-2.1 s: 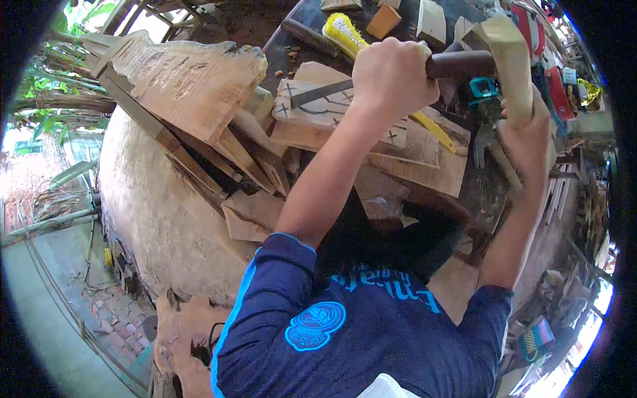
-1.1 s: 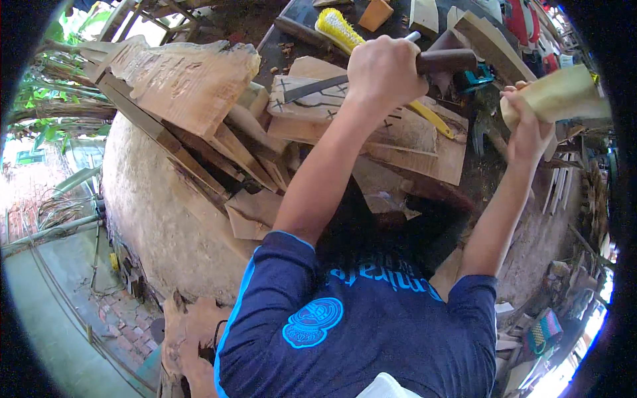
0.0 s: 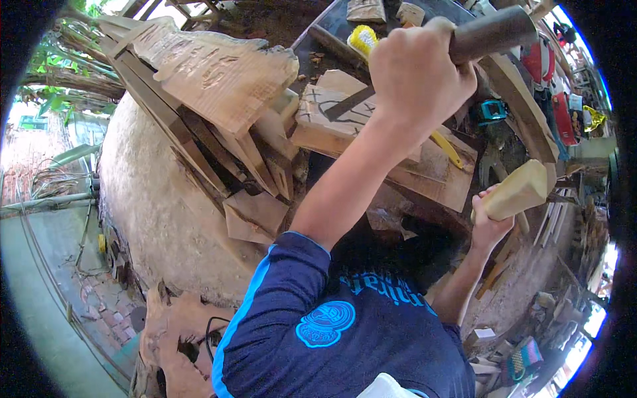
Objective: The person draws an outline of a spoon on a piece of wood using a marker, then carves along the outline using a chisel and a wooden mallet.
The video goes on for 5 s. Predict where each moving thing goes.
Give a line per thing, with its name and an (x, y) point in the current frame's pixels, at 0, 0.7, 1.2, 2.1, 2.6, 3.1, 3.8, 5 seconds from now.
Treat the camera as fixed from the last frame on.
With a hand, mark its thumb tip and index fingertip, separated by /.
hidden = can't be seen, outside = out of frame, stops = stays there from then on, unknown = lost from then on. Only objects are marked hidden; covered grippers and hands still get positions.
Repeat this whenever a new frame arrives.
chisel with dark wooden handle: (423, 62) (385, 40) (405, 43) (407, 39) (406, 40) (420, 80) (422, 172) (343, 168)
pale wooden mallet: (514, 193) (537, 204) (552, 223) (570, 229) (601, 207) (540, 275) (518, 258) (507, 232)
left hand: (458, 56)/(444, 49) (421, 10)/(406, 11) (435, 29)/(421, 28) (438, 30)/(423, 25) (434, 26)/(422, 24) (452, 83)/(436, 78) (448, 179)/(447, 165) (367, 172)/(360, 164)
right hand: (476, 196)/(494, 187) (498, 197)/(520, 185) (513, 205)/(546, 196) (536, 205)/(569, 197) (593, 194)/(605, 183) (515, 265)/(533, 263) (494, 256)/(506, 253) (483, 241)/(502, 233)

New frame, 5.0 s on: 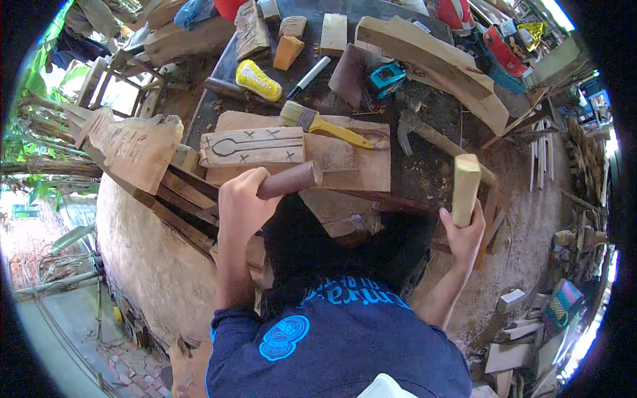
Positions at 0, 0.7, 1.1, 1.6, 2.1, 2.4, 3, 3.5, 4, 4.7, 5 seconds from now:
chisel with dark wooden handle: (254, 191) (243, 165) (248, 191) (252, 190) (261, 180) (261, 231) (297, 217) (279, 123) (287, 114) (260, 92) (256, 87)
pale wooden mallet: (465, 191) (393, 111) (391, 119) stops
wood block with spoon outline: (253, 146) (255, 145) (255, 162) (258, 160) (266, 152) (266, 157) (250, 156) (259, 159) stops
long flat wooden plank: (284, 169) (284, 169) (328, 208) (357, 36) (407, 43) (419, 45) stops
left hand: (278, 187)/(267, 182) (255, 165)/(257, 152) (254, 187)/(259, 178) (267, 185)/(269, 176) (272, 174)/(274, 164) (275, 226)/(275, 216) (322, 221)/(313, 204) (307, 117)/(296, 113) (316, 103)/(307, 97) (286, 73)/(276, 77) (273, 64)/(263, 71)
right hand: (442, 210)/(464, 194) (381, 134)/(402, 99) (330, 169)/(312, 131) (395, 87)/(418, 51) (416, 83)/(429, 60) (314, 170)/(310, 132) (302, 180)/(305, 129) (320, 166)/(314, 148) (330, 170)/(316, 137) (321, 167)/(312, 132) (327, 166)/(313, 131)

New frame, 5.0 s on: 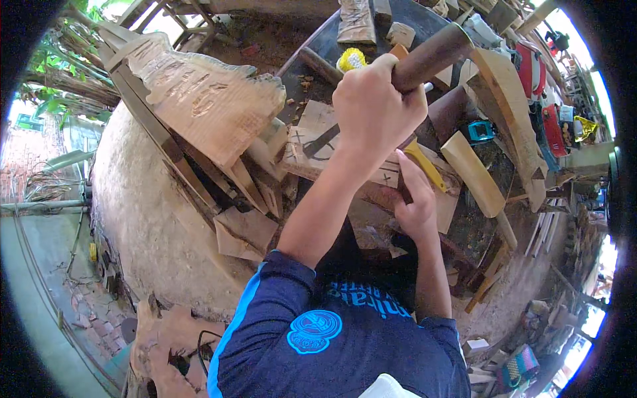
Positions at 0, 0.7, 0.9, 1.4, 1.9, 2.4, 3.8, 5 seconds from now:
chisel with dark wooden handle: (383, 92) (366, 82) (361, 76) (355, 71) (362, 85) (401, 158) (397, 148) (376, 83)
pale wooden mallet: (474, 174) (474, 174) (474, 174) (474, 174) (474, 174) (483, 175) (512, 221) (506, 232)
left hand: (413, 80)/(397, 79) (399, 65)/(377, 66) (391, 58)/(372, 63) (384, 51)/(370, 55) (392, 70)/(382, 71) (426, 160)/(417, 153) (428, 153)/(418, 144) (398, 62)/(386, 71)
right hand: (396, 189)/(400, 152) (391, 189)/(400, 152) (391, 188)/(400, 152) (396, 193)/(398, 152) (468, 195)/(489, 179) (479, 187)/(499, 171) (472, 234)/(496, 213) (470, 242)/(493, 224)

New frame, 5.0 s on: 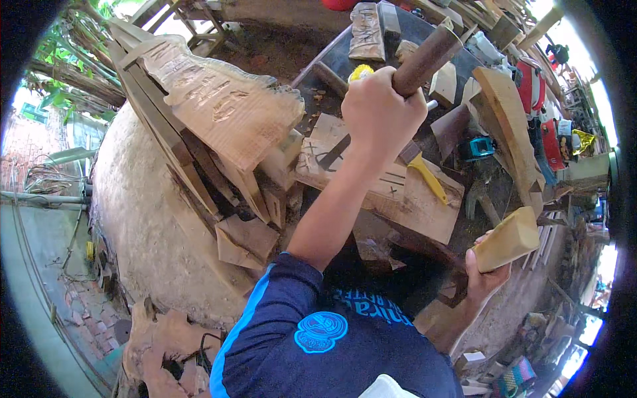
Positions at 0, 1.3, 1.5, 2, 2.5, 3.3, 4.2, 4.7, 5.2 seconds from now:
chisel with dark wooden handle: (388, 99) (405, 158) (399, 156) (406, 158) (403, 153) (402, 166) (395, 174) (362, 184) (415, 174)
pale wooden mallet: (505, 242) (475, 228) (476, 229) (488, 229) (506, 232) (561, 252) (511, 217) (509, 259) (508, 260)
left hand: (409, 81)/(398, 89) (428, 169)/(422, 159) (423, 165)/(418, 153) (430, 167)/(422, 156) (429, 165)/(421, 153) (419, 183)/(414, 171) (409, 182)/(416, 171) (383, 187)/(400, 162) (432, 184)/(427, 173)
right hand: (470, 252)/(493, 235) (446, 248)/(471, 226) (447, 249)/(472, 227) (457, 246)/(480, 229) (472, 246)/(492, 234) (523, 234)/(547, 220) (470, 219)/(497, 212) (480, 252)/(502, 250) (479, 253)/(500, 248)

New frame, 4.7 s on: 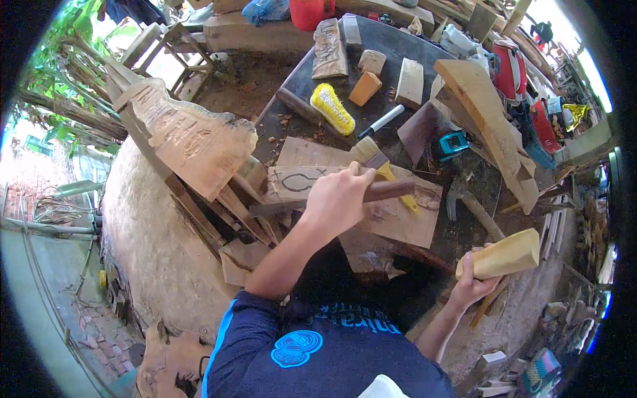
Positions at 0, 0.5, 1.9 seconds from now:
chisel with dark wooden handle: (333, 199) (377, 183) (365, 163)
pale wooden mallet: (500, 257) (499, 257) (554, 186)
left hand: (355, 200)/(369, 173) (396, 191)/(388, 180) (387, 174)/(377, 164)
right hand: (470, 253)/(495, 247) (469, 254)/(492, 246) (515, 185)/(540, 172)

